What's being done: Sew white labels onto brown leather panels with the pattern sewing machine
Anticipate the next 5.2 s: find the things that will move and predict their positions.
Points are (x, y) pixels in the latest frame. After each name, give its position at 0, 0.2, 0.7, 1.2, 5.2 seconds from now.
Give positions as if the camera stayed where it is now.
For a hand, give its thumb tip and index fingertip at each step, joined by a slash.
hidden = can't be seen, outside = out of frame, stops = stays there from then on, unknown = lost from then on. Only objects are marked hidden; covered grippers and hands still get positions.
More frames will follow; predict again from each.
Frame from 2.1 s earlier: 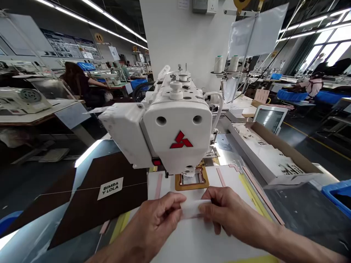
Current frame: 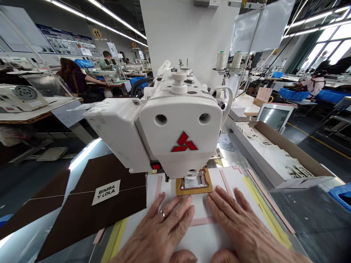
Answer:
left hand: (195, 253)/(192, 211) outside/(197, 214) (192, 254)/(193, 197) (190, 247)/(193, 196) (221, 239)/(218, 224)
right hand: (211, 252)/(208, 200) (205, 252)/(204, 194) (205, 250)/(200, 195) (202, 239)/(200, 194) (252, 243)/(246, 259)

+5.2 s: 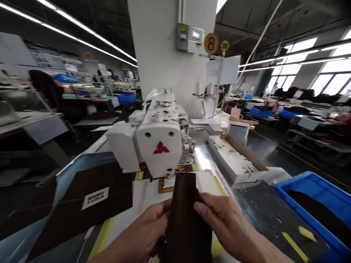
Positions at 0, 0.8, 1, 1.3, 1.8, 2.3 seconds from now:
brown leather panel: (186, 223) (178, 253) (179, 259) (178, 250) (175, 228) (181, 213)
left hand: (182, 207)/(186, 207) (156, 212)/(146, 213) (158, 214)/(155, 202) (158, 212)/(152, 200) (149, 210)/(145, 208) (149, 192)/(150, 198)
right hand: (197, 204)/(197, 218) (193, 203)/(194, 212) (193, 204)/(191, 192) (196, 201)/(200, 200) (195, 193)/(197, 197) (197, 174)/(197, 174)

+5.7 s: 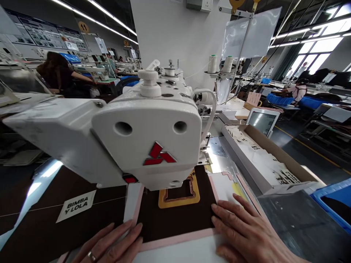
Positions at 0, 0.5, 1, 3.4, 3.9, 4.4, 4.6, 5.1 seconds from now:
white BIMBA Y LOLA label: hidden hidden hidden hidden (252, 134) (219, 162) (186, 193) (179, 194)
right hand: (217, 249)/(213, 220) (220, 247)/(213, 222) (223, 249)/(214, 232) (241, 135)/(244, 133) (251, 127)/(253, 125) (221, 154)/(225, 160) (189, 184)/(194, 186) (190, 185)/(191, 193)

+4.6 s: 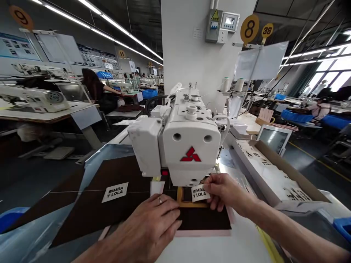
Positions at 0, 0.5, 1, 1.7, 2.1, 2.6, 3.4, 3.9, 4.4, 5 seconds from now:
white BIMBA Y LOLA label: (200, 193) (194, 194) (192, 194) (191, 195) (190, 195) (190, 194) (191, 196) (191, 197) hidden hidden
left hand: (178, 219)/(186, 215) (187, 223)/(192, 199) (178, 217)/(188, 200) (181, 217)/(190, 200) (184, 214)/(193, 198) (182, 213)/(191, 198) (176, 216)/(186, 201) (178, 218)/(186, 204) (179, 208)/(186, 195) (175, 206)/(184, 193)
right hand: (203, 185)/(207, 189) (204, 187)/(204, 194) (198, 203)/(195, 201) (195, 207)/(190, 201) (194, 214)/(189, 202) (194, 218)/(188, 198) (193, 216)/(189, 198) (194, 218)/(189, 199) (196, 206)/(191, 195) (196, 202)/(192, 194)

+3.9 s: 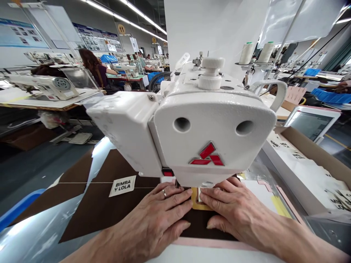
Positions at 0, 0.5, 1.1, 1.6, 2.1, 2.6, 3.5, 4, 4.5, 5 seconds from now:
white BIMBA Y LOLA label: (201, 195) hidden hidden (200, 187) (195, 191) (199, 189) (189, 192) (189, 191) (191, 191) (197, 192)
left hand: (186, 220)/(196, 203) (187, 209)/(195, 193) (183, 204)/(193, 189) (170, 210)/(184, 194) (184, 216)/(193, 193) (190, 216)/(200, 192) (182, 215)/(199, 197) (182, 214)/(198, 197) (183, 211)/(199, 196) (184, 201)/(196, 183)
right hand: (205, 223)/(198, 197) (207, 207)/(201, 193) (208, 202)/(202, 191) (232, 221)/(218, 200) (202, 241)/(196, 206) (200, 239)/(195, 209) (244, 230)/(231, 206) (249, 221)/(239, 200) (252, 220)/(241, 200) (253, 220)/(242, 197)

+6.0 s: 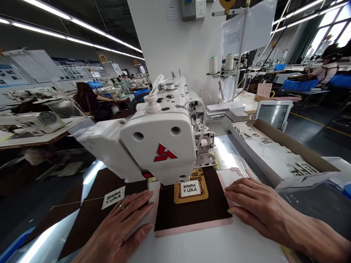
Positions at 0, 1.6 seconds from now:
brown leather panel: (191, 205) (189, 219)
white BIMBA Y LOLA label: (190, 188) (187, 208)
left hand: (145, 224)/(155, 204) (154, 239)/(169, 244)
right hand: (234, 210)/(224, 201) (231, 241)/(221, 240)

